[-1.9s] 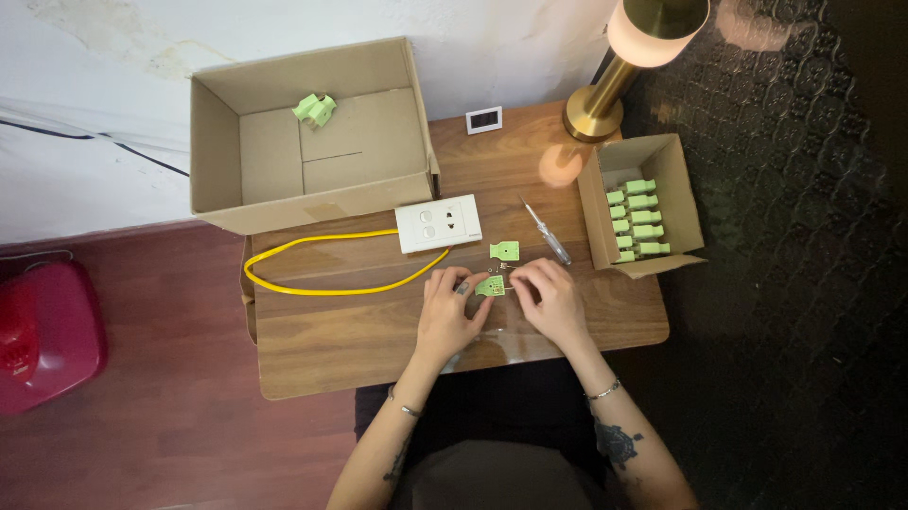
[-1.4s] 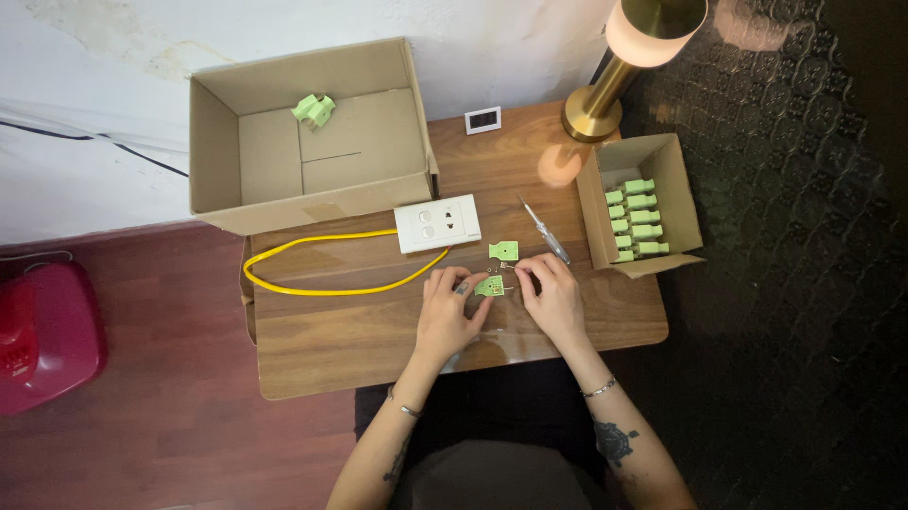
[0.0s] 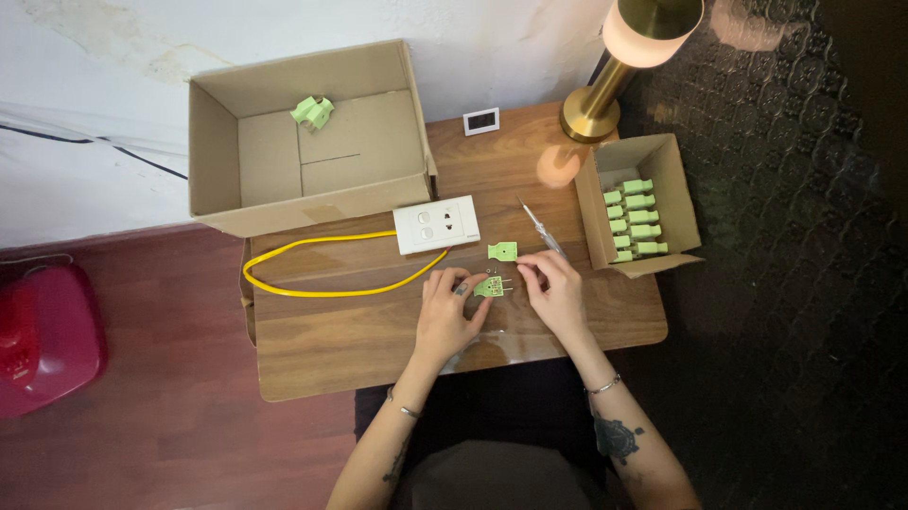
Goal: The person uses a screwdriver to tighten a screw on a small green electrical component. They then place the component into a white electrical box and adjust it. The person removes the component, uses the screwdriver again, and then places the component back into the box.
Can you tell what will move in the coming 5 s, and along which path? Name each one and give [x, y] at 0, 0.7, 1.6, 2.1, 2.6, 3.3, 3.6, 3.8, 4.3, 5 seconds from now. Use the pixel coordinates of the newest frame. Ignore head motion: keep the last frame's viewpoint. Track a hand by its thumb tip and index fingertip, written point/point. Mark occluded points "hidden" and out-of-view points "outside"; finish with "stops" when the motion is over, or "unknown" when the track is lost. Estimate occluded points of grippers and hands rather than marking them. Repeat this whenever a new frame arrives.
green plug cover: [502, 251] [504, 248] [504, 260] [490, 284] [490, 285] [495, 286] stops
left hand: [488, 302]/[486, 280] [489, 301]/[486, 280] [488, 301]/[484, 274] [486, 303]/[480, 271] [489, 301]/[482, 278] [488, 300]/[484, 287] [483, 301]/[483, 289] [471, 280]/[475, 277] [489, 276]/[489, 272] [491, 293]/[490, 286]
right hand: [519, 268]/[515, 263] [515, 252]/[510, 245] [509, 274]/[509, 250] [499, 297]/[493, 272] [497, 296]/[493, 275] [504, 295]/[500, 287] [503, 300]/[504, 293] stops

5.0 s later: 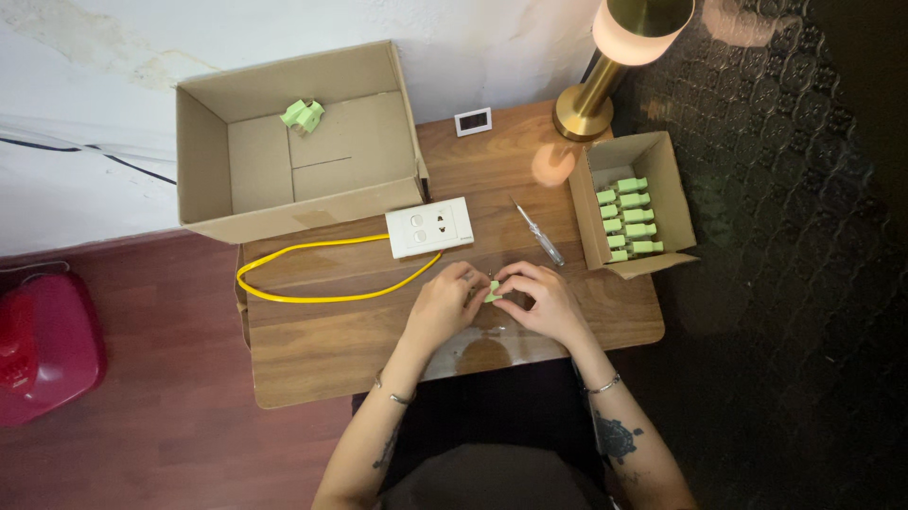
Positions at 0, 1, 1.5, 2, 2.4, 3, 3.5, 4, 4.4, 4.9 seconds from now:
green plug body with prongs: [491, 292] [491, 293] [490, 294] [491, 294] [489, 292] [472, 271] stops
green plug cover: [491, 290] [491, 291] [490, 292] [491, 293] [489, 292] [473, 270] stops
left hand: [485, 295]/[483, 288] [483, 304]/[482, 295] [484, 308]/[483, 298] [484, 311]/[484, 297] [477, 301]/[483, 292] [472, 280]/[468, 272] [474, 284]/[468, 273] [478, 289]/[473, 274] [478, 291]/[475, 277] [471, 283]/[468, 275]
right hand: [495, 303]/[499, 296] [494, 303]/[497, 296] [495, 303]/[498, 296] [496, 302]/[497, 293] [499, 296]/[498, 280] [491, 277]/[496, 271] [496, 274]/[496, 272] [483, 283]/[487, 282] [479, 280]/[491, 275] [536, 254]/[546, 246]

